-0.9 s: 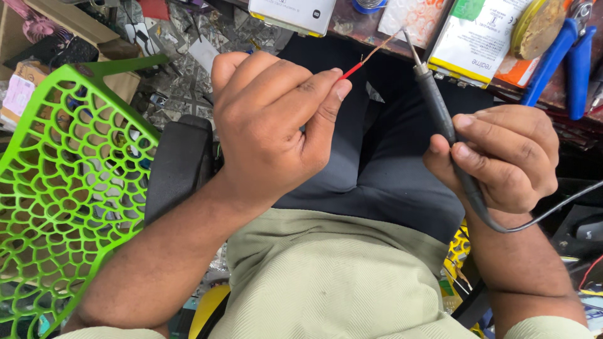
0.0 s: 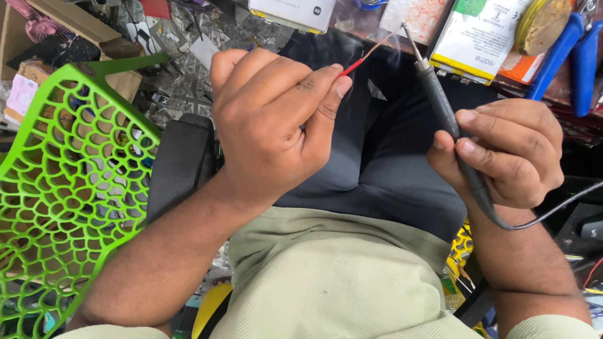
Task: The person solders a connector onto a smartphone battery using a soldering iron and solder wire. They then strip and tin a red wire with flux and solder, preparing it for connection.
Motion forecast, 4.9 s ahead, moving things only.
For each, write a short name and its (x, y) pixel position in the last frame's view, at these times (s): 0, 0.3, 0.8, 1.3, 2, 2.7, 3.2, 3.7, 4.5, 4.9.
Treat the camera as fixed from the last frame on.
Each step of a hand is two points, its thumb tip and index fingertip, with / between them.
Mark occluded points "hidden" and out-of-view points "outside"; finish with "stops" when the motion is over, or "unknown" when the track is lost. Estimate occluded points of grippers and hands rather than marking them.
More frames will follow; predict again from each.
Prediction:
red wire with stripped end: (363, 59) (359, 48) outside (345, 38) (375, 122) (340, 69) (360, 40) outside (368, 129) (340, 127)
black soldering iron: (447, 115) (471, 107) (578, 96) (583, 90) (535, 116) (545, 134) (516, 122) (582, 119) (582, 162) (467, 181)
blue spool of solder wire: (371, 4) (371, 4) (371, 4) (396, 52) (423, 123) (381, 74) (367, 43) outside (387, 20) (387, 20)
left hand: (352, 79)/(338, 73) (336, 70)/(325, 66) (348, 28)/outside (393, 73)/(370, 32) (420, 142)/(398, 99) (394, 95)/(360, 53) (384, 49)/(364, 30) (393, 22)/outside (335, 141)/(330, 135) (316, 136)/(313, 131)
right hand: (429, 129)/(469, 147) (449, 133)/(494, 142) (517, 162)/(529, 126) (453, 140)/(514, 135) (429, 135)/(489, 176) (459, 150)/(493, 184) (447, 125)/(476, 170) (519, 155)/(545, 134) (556, 189)/(591, 177) (465, 179)/(477, 169)

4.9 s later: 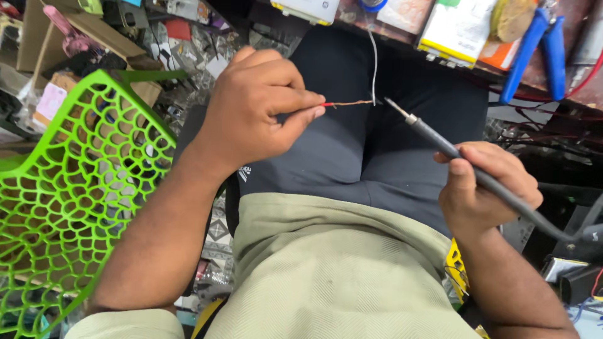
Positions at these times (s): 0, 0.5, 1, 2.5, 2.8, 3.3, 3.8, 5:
red wire with stripped end: (341, 104) (347, 114) (347, 113) (346, 107) (346, 107) (346, 106) (345, 107) (338, 109)
black soldering iron: (460, 158) (472, 133) (475, 133) (461, 149) stops
left hand: (320, 113)/(317, 107) (326, 115)/(324, 115) (322, 122)/(321, 118) (322, 115)/(317, 113) (322, 115)/(317, 113) (322, 115)/(317, 111) (321, 117)/(317, 113) (316, 120)/(311, 118)
right hand: (457, 155)/(468, 147) (488, 125)/(490, 136) (471, 137)/(488, 129) (450, 150)/(478, 151) (444, 148)/(479, 147) (443, 147)/(473, 147) (446, 148)/(475, 144) (439, 144)/(487, 141)

